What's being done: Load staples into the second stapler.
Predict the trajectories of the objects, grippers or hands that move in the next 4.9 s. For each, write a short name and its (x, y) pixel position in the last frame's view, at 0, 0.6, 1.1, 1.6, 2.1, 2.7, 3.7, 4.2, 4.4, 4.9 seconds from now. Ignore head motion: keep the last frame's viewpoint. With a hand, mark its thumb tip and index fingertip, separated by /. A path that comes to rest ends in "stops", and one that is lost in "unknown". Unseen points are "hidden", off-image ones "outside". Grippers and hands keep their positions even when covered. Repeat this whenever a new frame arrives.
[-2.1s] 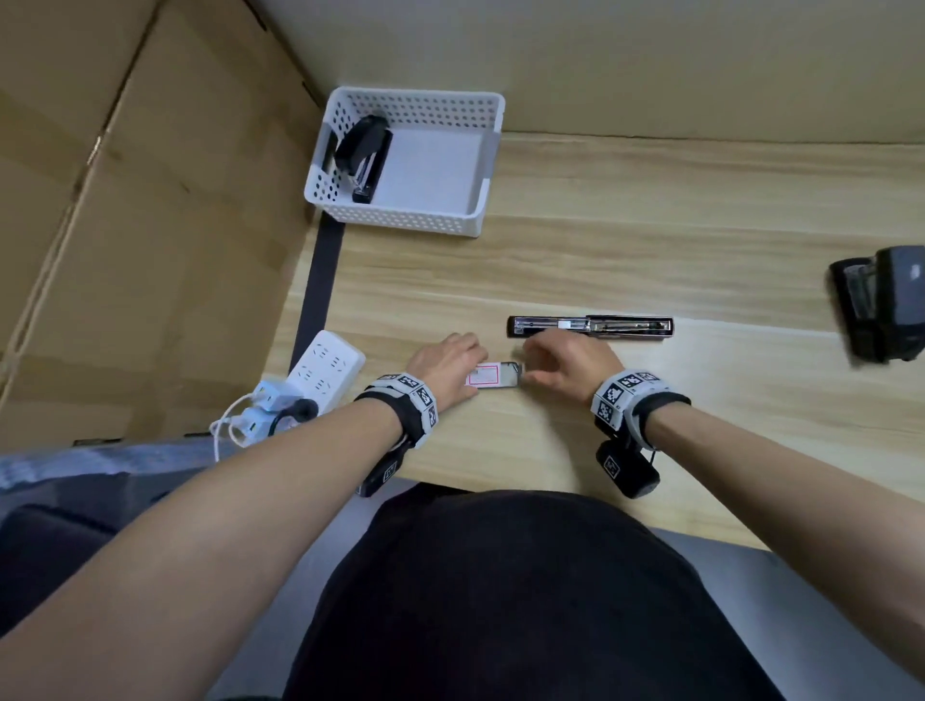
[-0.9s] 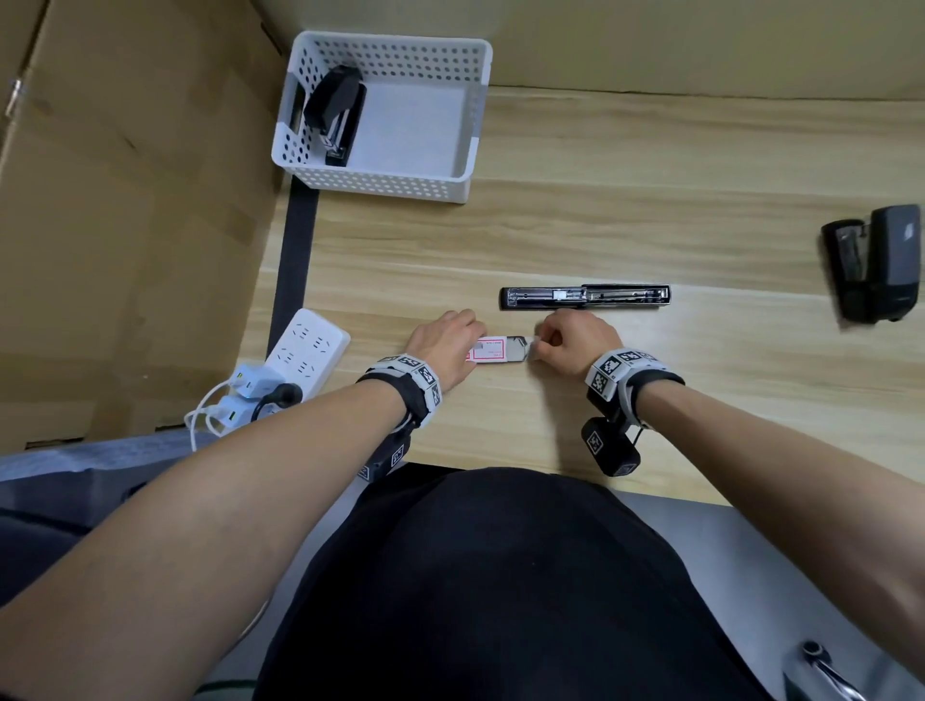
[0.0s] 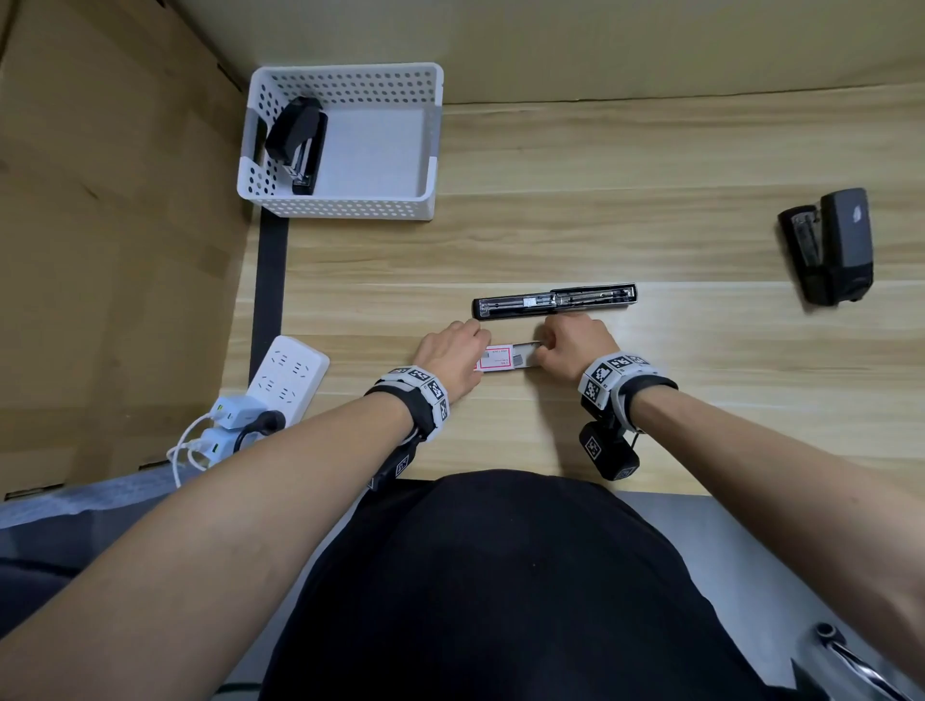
red and white staple box sleeve: (494, 358) (488, 356) (487, 361) (478, 359) (479, 359) (474, 360) (470, 347) (479, 345) stops
staple box inner tray: (523, 356) (523, 352) (512, 358) (512, 357) (510, 357) (500, 355) (509, 346) stops
short strip of staples: hidden hidden hidden hidden hidden hidden (543, 394) (535, 390) (527, 376) (530, 373)
left hand: (476, 364)/(479, 344) (474, 366)/(475, 344) (473, 368)/(476, 345) (463, 365)/(466, 345) (461, 367)/(466, 345) (459, 368)/(461, 348) (453, 354)/(457, 337) (462, 375)/(473, 333) (479, 368)/(487, 348) (485, 365)/(485, 363)
right hand: (538, 353)/(541, 347) (544, 346)/(559, 341) (514, 365)/(520, 365) (532, 358)/(534, 356) (519, 361)/(516, 345) (513, 344)/(517, 346) (543, 399)/(544, 370) (535, 393)/(540, 382) (529, 377)/(544, 375) (531, 368)/(553, 374)

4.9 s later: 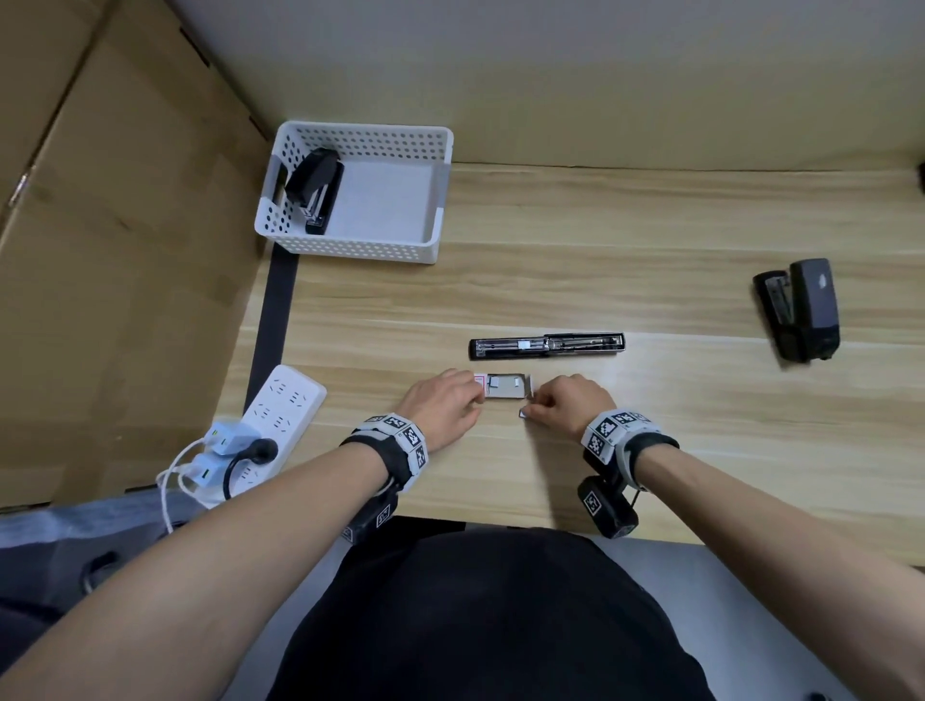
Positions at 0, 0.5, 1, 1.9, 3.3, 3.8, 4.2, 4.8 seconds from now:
short strip of staples: (522, 413) (517, 406) (509, 341) hidden hidden hidden hidden hidden
left hand: (479, 404)/(479, 402) (477, 391)/(475, 392) (472, 358)/(479, 338) (481, 348)/(483, 344) (454, 400)/(464, 371) stops
right hand: (523, 409)/(544, 416) (518, 411)/(522, 404) (512, 346)/(513, 340) (504, 349)/(501, 333) (497, 384)/(505, 375) (498, 381)/(502, 379) (489, 382)/(489, 371) (492, 372)/(494, 376)

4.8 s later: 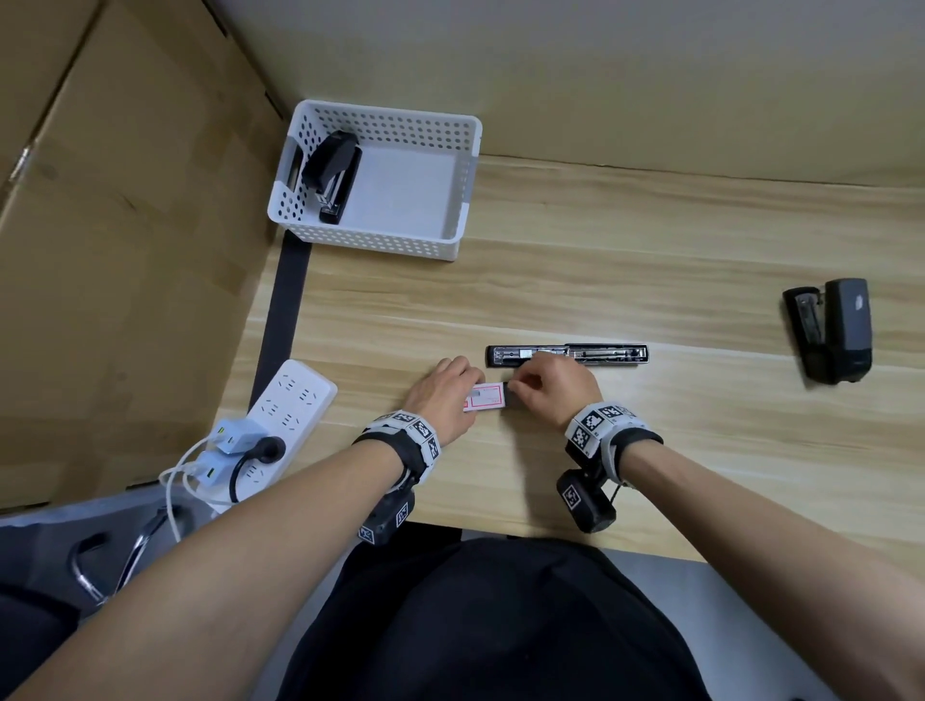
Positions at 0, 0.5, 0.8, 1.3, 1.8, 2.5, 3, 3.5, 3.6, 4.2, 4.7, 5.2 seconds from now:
red and white staple box sleeve: (486, 396) (488, 396) (490, 396) (493, 397) (493, 397) (493, 397) (493, 397) (493, 397) (493, 397) (483, 401) (483, 407) (489, 417)
left hand: (474, 404)/(482, 383) (521, 384)/(511, 376) (533, 385)/(526, 380) (504, 358)/(499, 352) (501, 354)/(495, 351) (506, 361)/(502, 345) (493, 381)/(518, 355) (488, 370)/(504, 366) (480, 379)/(492, 372) (481, 408)/(479, 390) (477, 389)/(481, 369) (526, 389)/(518, 381)
right hand: (513, 381)/(514, 384) (528, 370)/(526, 377) (540, 373)/(539, 381) (583, 340)/(573, 347) (573, 341)/(563, 350) (575, 345)/(564, 355) (581, 344)/(574, 356) (558, 364)/(556, 378) (540, 372)/(540, 385) (514, 389)/(506, 385) (526, 373)/(525, 379) (538, 373)/(533, 382)

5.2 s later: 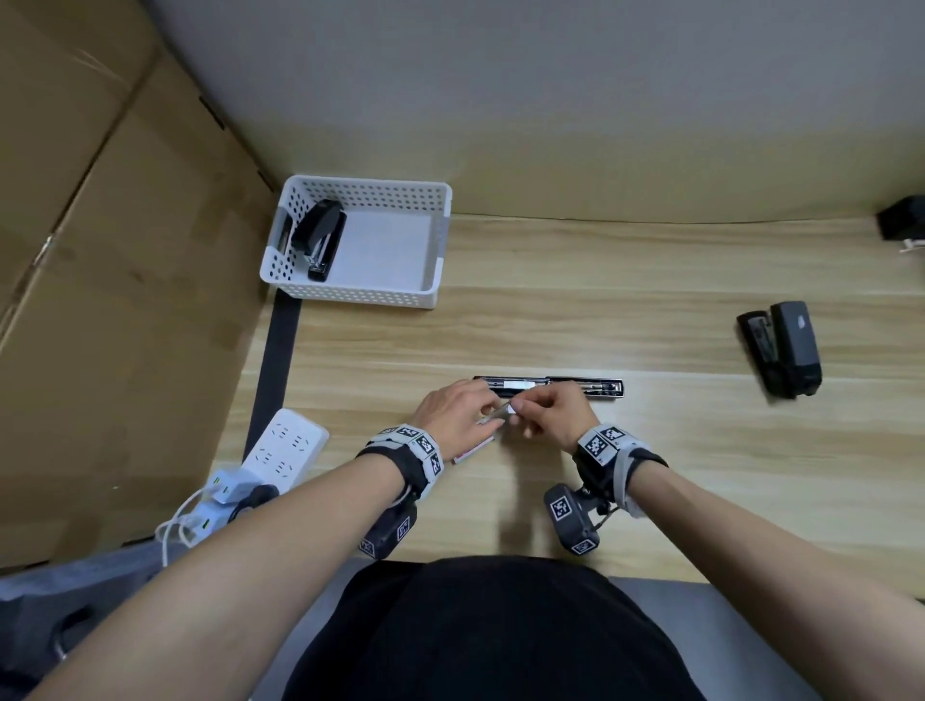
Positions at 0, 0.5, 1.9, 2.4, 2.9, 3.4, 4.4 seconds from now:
red and white staple box sleeve: (471, 448) hidden (465, 439) (465, 439) (472, 437) (464, 437) (455, 439)
staple box inner tray: (499, 423) hidden (502, 417) (502, 417) (497, 422) (483, 430) (479, 436)
left hand: (505, 419)/(498, 413) (504, 416)/(499, 416) (472, 396)/(474, 391) (477, 392)/(498, 381) (474, 453)/(464, 425) (448, 444)/(450, 428) (445, 449)/(446, 430)
right hand: (516, 404)/(513, 412) (521, 401)/(516, 414) (524, 394)/(516, 378) (534, 400)/(526, 379) (512, 422)/(506, 414) (481, 430)/(476, 423) (478, 438)/(476, 433)

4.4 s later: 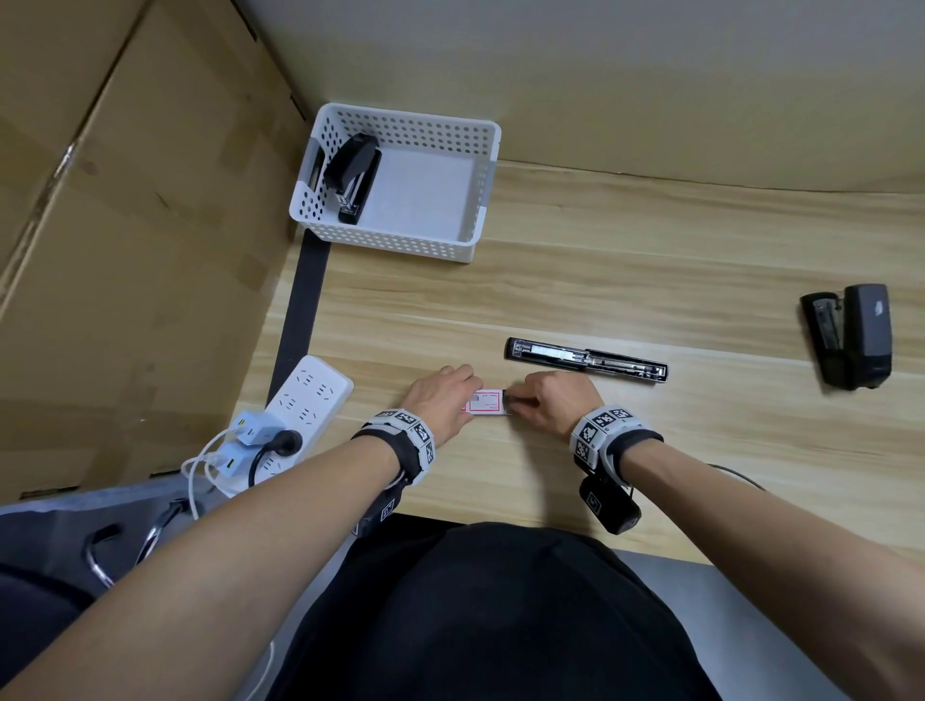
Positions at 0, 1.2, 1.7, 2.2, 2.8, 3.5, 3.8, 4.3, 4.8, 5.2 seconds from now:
red and white staple box sleeve: (484, 402) (462, 391) stops
short strip of staples: hidden hidden hidden hidden hidden (596, 401) (600, 397) (535, 351) hidden hidden
left hand: (474, 411)/(476, 391) (451, 403)/(455, 379) (456, 400)/(457, 378) (477, 391)/(480, 368) (540, 383)/(542, 369) (600, 406)/(591, 395) (603, 397)/(590, 394) (536, 353)/(527, 349) (522, 350)/(511, 354) (527, 351)/(516, 351)
right hand: (509, 403)/(506, 398) (520, 404)/(524, 395) (499, 399)/(503, 398) (537, 384)/(535, 385) (581, 383)/(573, 385) (651, 401)/(645, 404) (660, 403)/(651, 406) (601, 370)/(599, 358) (556, 377)/(557, 346) (553, 373)/(555, 345)

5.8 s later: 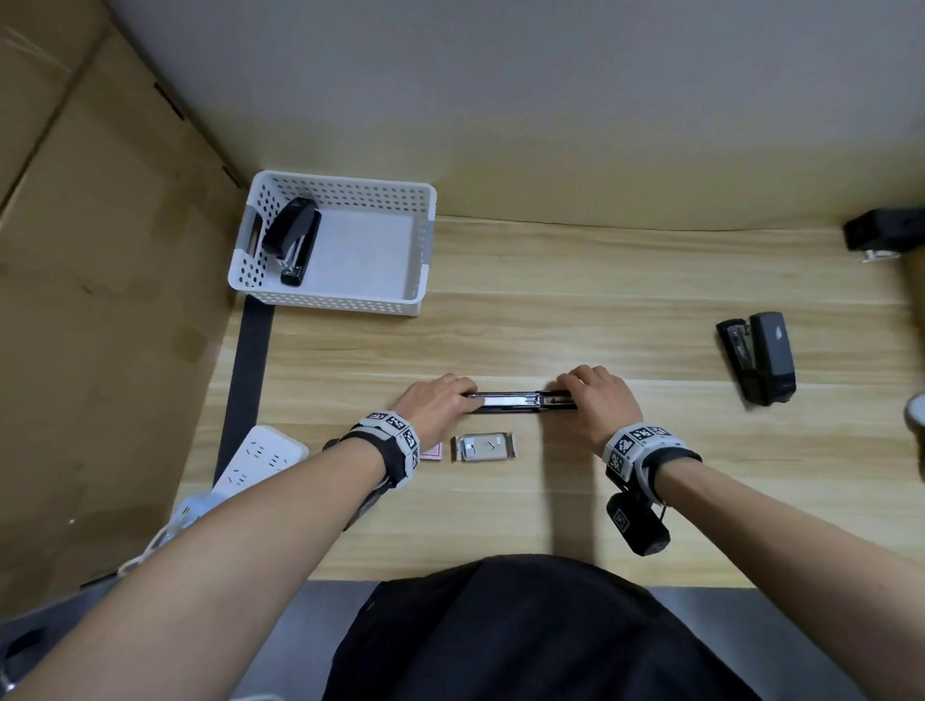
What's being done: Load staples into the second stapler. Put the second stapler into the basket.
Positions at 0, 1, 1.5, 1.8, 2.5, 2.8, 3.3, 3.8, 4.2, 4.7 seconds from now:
black stapler: (538, 400) (540, 407) (491, 406) (495, 409) (504, 387) (457, 355) (408, 302) (381, 259) (352, 227) (347, 234)
left hand: (459, 409)/(479, 401) (458, 431)/(488, 389) (428, 416)/(449, 386) (469, 416)/(473, 382) (501, 394)/(487, 384) (451, 363)/(435, 358) (391, 287)/(375, 273) (365, 256)/(357, 240) (338, 222)/(319, 227) (336, 244)/(326, 245)
right hand: (573, 412)/(558, 386) (602, 418)/(595, 402) (499, 416)/(495, 395) (504, 426)/(499, 392) (539, 411)/(533, 383) (495, 384)/(488, 358) (428, 304)/(411, 274) (402, 255)/(403, 246) (388, 225)/(377, 206) (453, 246)/(435, 226)

